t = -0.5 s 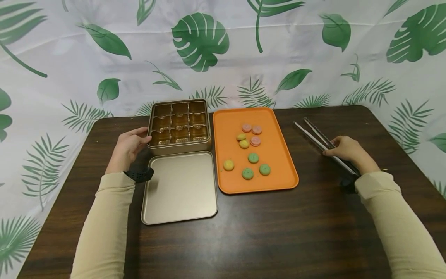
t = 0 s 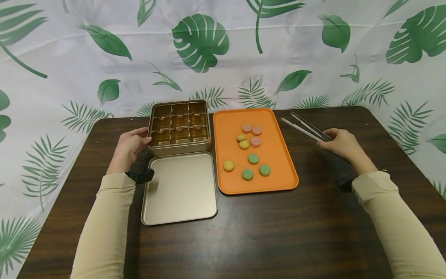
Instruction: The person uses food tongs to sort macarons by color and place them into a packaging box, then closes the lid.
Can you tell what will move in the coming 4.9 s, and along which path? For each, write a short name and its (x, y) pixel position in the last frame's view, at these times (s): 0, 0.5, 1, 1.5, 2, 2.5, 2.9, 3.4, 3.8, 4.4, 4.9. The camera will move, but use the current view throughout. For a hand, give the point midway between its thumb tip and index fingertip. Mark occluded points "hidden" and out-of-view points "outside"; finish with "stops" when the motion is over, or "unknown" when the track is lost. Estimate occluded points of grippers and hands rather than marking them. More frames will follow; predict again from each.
metal food tongs: (320, 137) (298, 133) (282, 144) (278, 146) (274, 143) (269, 134) (253, 121) (232, 118) (231, 119) (248, 116) (261, 131)
yellow macaron: (241, 137) (241, 137) (241, 137) (241, 137) (241, 136) (235, 122) (219, 107) (202, 105) (199, 111) hidden hidden
right hand: (322, 138) (300, 134) (284, 146) (279, 149) (278, 146) (272, 136) (256, 122) (234, 119) (232, 120) (247, 116) (262, 131)

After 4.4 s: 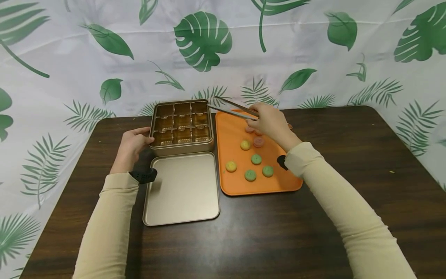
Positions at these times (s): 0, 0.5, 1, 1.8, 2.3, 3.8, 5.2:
metal food tongs: (251, 115) (266, 130) (281, 141) (288, 147) (288, 147) (257, 125) (242, 129)
yellow macaron: (245, 145) (245, 145) (245, 145) (245, 145) (245, 145) (216, 114) (198, 125)
right hand: (250, 115) (265, 131) (280, 145) (288, 150) (288, 151) (256, 128) (241, 131)

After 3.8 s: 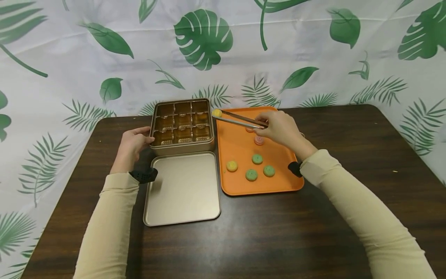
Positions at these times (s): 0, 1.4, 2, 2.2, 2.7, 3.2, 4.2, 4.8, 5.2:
metal food tongs: (258, 125) (243, 128) (253, 131) (260, 134) (272, 143) (276, 153) (278, 158) (278, 156) (278, 152)
yellow macaron: (217, 113) (198, 124) stops
right hand: (257, 127) (242, 130) (253, 133) (260, 136) (272, 145) (273, 154) (274, 160) (274, 159) (274, 156)

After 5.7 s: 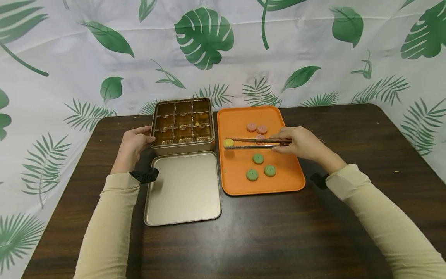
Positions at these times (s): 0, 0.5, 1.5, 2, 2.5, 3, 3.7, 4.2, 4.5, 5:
metal food tongs: (276, 143) (264, 131) (248, 135) (248, 136) (248, 136) (256, 129) (277, 132) (284, 134) (286, 134) (288, 134)
yellow macaron: (229, 143) (218, 127) (205, 131) (204, 131) (202, 139) stops
right hand: (273, 146) (263, 133) (246, 137) (246, 138) (246, 138) (255, 130) (276, 132) (283, 134) (286, 135) (289, 135)

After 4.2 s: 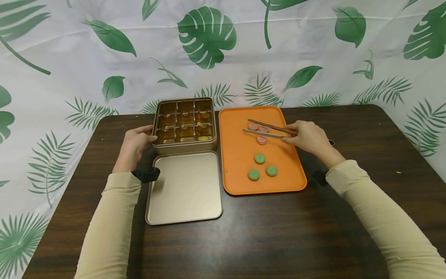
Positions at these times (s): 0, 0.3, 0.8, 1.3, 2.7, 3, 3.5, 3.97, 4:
metal food tongs: (286, 134) (288, 134) (290, 134) (290, 133) (271, 113) (259, 110) (237, 112) (225, 114) (224, 114)
pink macaron: (253, 126) (253, 126) (253, 126) (253, 126) (231, 101) (220, 98) (201, 102) (191, 104) (191, 105)
right hand: (285, 134) (288, 135) (291, 135) (290, 134) (270, 113) (258, 110) (236, 113) (225, 115) (224, 115)

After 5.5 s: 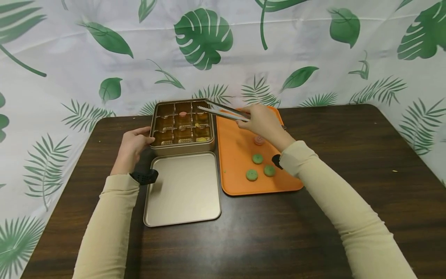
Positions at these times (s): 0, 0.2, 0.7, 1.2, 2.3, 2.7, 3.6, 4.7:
metal food tongs: (239, 116) (247, 120) (275, 129) (290, 135) (300, 139) (298, 135) (260, 115) (224, 127)
pink macaron: (261, 130) (261, 130) (261, 130) (261, 130) (262, 129) (260, 125) (221, 102) (187, 120)
right hand: (240, 118) (247, 124) (274, 129) (289, 136) (298, 141) (296, 137) (259, 116) (224, 129)

